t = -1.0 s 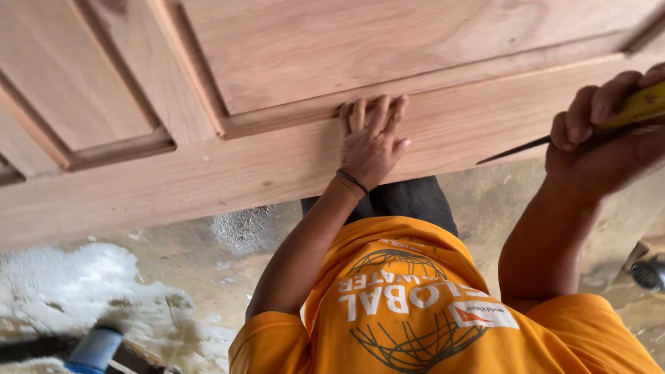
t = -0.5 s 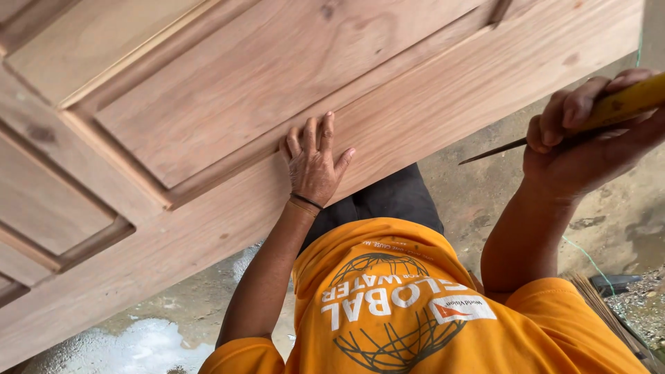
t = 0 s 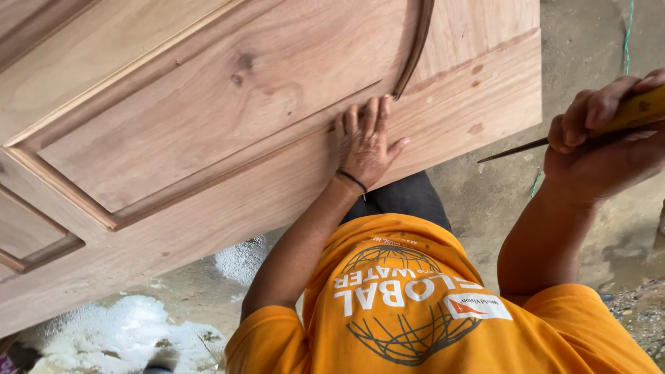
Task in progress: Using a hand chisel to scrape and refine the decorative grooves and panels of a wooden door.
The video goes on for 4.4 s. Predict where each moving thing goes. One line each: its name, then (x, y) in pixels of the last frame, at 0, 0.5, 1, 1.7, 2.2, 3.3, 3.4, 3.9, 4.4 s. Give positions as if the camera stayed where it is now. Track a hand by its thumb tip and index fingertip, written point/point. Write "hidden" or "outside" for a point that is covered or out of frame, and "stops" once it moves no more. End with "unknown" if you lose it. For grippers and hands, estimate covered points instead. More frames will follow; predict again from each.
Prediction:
yellow-handled chisel: (603, 123) (651, 80) (645, 100) (574, 176) (557, 203) (463, 182) (429, 176) (375, 173) (367, 163)
left hand: (408, 141)/(384, 97) (373, 78)/(372, 79) (357, 90)/(349, 79) (339, 102)/(348, 81) (401, 120)/(401, 71) (403, 135)/(412, 144) (390, 120)/(395, 129) (386, 124)/(381, 123) (384, 117)/(387, 95)
right hand: outside/(636, 89) outside outside (644, 182)/(622, 145) (620, 228)/(606, 194) (499, 208)/(498, 198) (460, 218)/(462, 194) (364, 187)/(377, 168) (363, 170)/(382, 144)

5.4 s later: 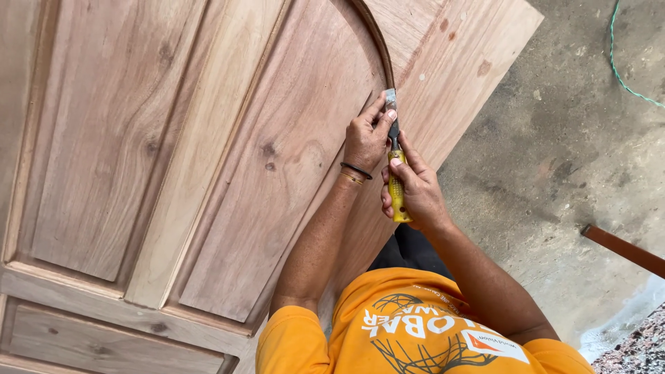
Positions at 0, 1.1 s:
yellow-handled chisel: (396, 158) (393, 141)
left hand: (392, 113)/(385, 93) (391, 96)/(384, 76)
right hand: (394, 162)/(399, 131) (392, 148)/(398, 118)

